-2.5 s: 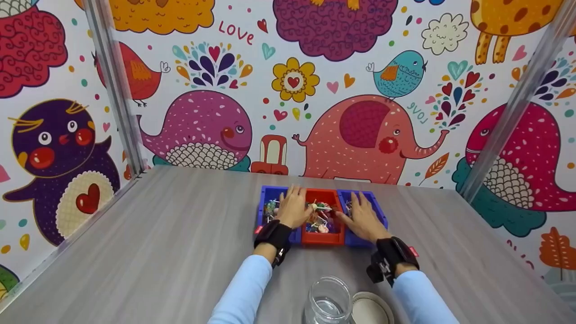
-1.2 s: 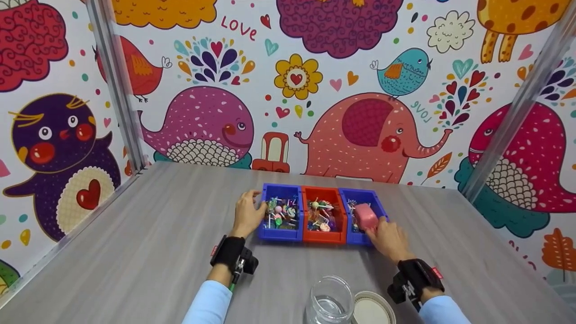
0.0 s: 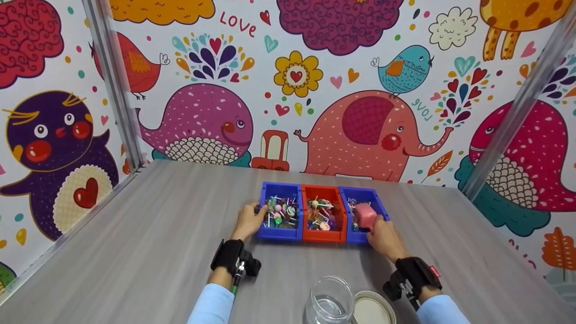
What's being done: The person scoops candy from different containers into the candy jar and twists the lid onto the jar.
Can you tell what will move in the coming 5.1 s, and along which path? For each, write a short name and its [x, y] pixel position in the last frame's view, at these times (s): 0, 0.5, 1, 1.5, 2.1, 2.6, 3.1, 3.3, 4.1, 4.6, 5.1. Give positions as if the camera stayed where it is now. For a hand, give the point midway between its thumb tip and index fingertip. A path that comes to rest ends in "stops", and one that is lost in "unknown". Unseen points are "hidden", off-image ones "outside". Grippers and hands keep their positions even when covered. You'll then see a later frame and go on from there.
pink plastic scoop: [367, 218] [370, 209] [378, 208] [375, 219] [373, 221] [367, 222] stops
right hand: [374, 235] [378, 232] [385, 217] [384, 216] [381, 216] [376, 217] [376, 220] [376, 221] [373, 229] [375, 229] [378, 231]

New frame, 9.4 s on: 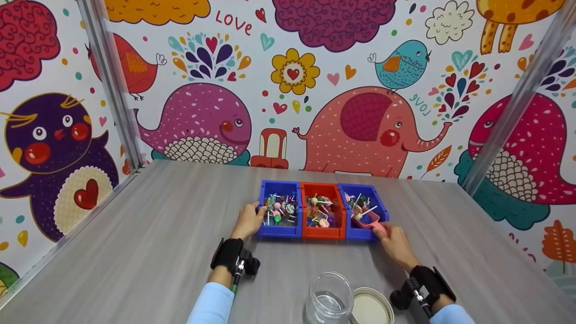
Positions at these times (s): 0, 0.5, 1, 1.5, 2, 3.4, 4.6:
pink plastic scoop: [371, 222] [374, 222] [376, 220] [379, 219] [379, 221] [370, 232] [368, 263]
bunch of swirl and blue lollipops: [364, 214] [365, 214] [368, 213] [370, 211] [370, 214] [357, 224] [348, 259]
right hand: [376, 232] [379, 232] [383, 230] [386, 226] [388, 229] [382, 240] [381, 264]

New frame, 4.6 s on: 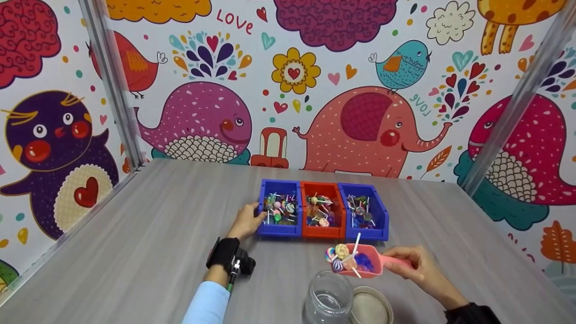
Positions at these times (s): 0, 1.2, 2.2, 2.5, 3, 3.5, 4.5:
pink plastic scoop: [367, 262] [365, 279] [362, 279] [362, 277] [362, 276] [361, 274] [353, 227]
bunch of swirl and blue lollipops: [347, 258] [345, 282] [342, 289] [334, 293] [329, 299] stops
right hand: [381, 264] [377, 281] [377, 278] [377, 276] [376, 278] [375, 279] [369, 236]

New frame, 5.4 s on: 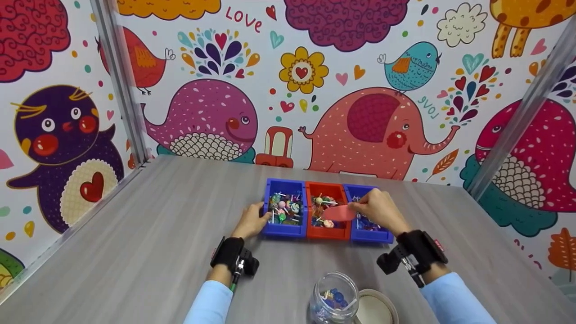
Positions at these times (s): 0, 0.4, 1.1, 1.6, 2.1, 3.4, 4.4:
pink plastic scoop: [341, 213] [340, 217] [337, 216] [334, 218] [330, 218] stops
right hand: [352, 214] [350, 214] [343, 208] [340, 211] [339, 220] [338, 226] [334, 225]

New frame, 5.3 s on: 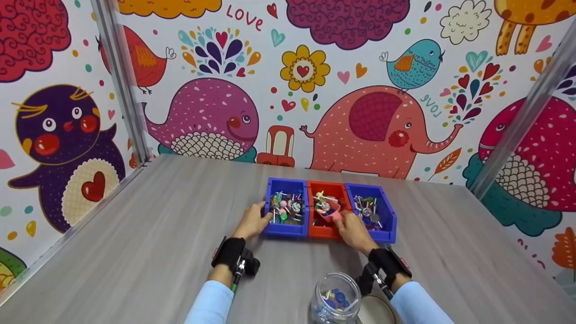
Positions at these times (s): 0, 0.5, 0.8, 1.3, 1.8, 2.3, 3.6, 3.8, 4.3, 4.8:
pink plastic scoop: [330, 212] [331, 211] [332, 211] [335, 211] [339, 211] [342, 209] [353, 216] [355, 221] [358, 234] [366, 247]
bunch of multicolored lollipops: [324, 206] [325, 205] [324, 204] [326, 203] [329, 203] [331, 203] [339, 210] [340, 214] [342, 227] [349, 241]
right hand: [335, 223] [336, 221] [338, 221] [341, 221] [343, 223] [348, 224] [365, 231] [368, 236] [373, 246] [383, 255]

